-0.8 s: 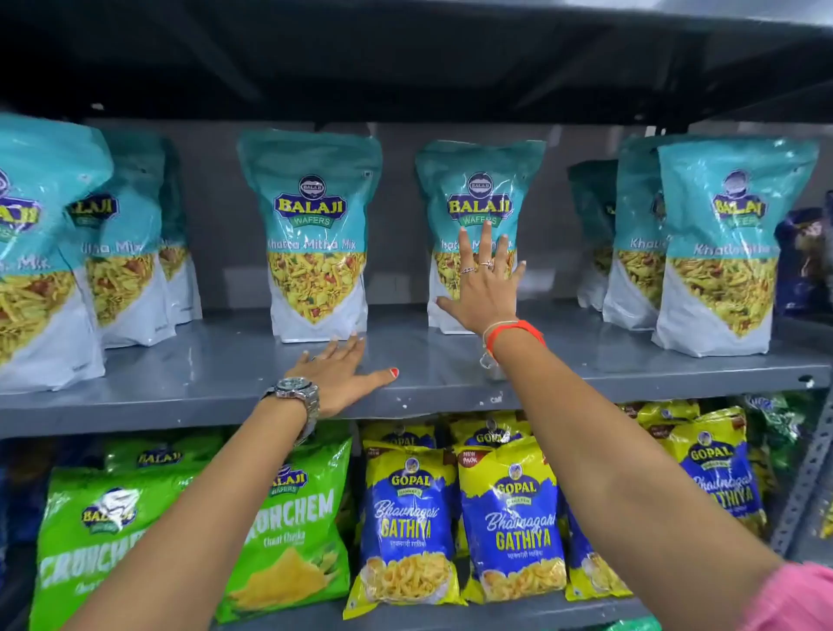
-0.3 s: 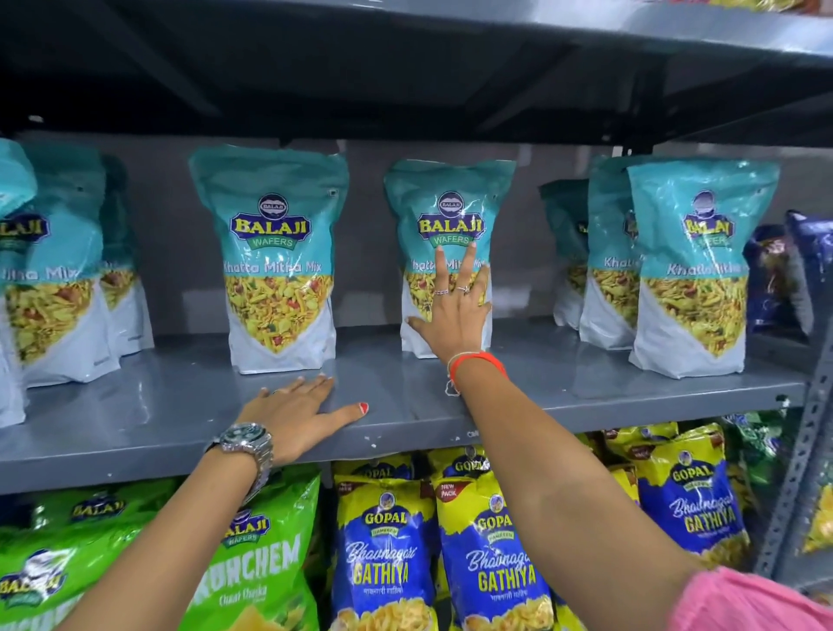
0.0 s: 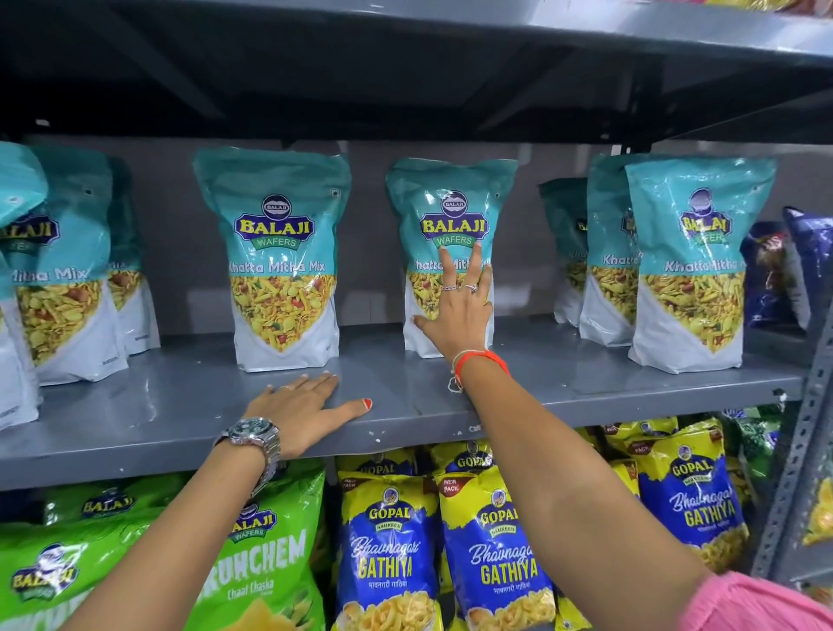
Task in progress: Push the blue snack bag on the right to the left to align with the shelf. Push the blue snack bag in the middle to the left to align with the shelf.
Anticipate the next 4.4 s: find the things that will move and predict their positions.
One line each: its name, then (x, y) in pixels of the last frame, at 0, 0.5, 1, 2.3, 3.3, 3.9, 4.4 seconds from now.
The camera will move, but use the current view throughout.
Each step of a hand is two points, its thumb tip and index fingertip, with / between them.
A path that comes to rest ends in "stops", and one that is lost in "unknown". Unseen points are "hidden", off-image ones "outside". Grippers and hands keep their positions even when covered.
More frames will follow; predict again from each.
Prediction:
teal Balaji Khatta Mitha Mix snack bag: (450, 255) (464, 257) (479, 263) (463, 269) stops
teal Balaji Khatta Mitha Mix snack bag: (279, 259) (279, 259) (279, 259) (272, 258) (239, 267) (219, 274) (226, 271)
left hand: (369, 406)/(339, 373) (368, 403)/(334, 374) (365, 403)/(332, 377) (176, 419)/(163, 391) (172, 412)/(152, 400) (173, 414)/(151, 411) (173, 412)/(155, 402)
right hand: (415, 319)/(444, 250) (426, 328)/(464, 253) (435, 340)/(480, 256) (232, 330)/(308, 260) (206, 358)/(271, 268) (166, 375)/(266, 267) (188, 378)/(259, 277)

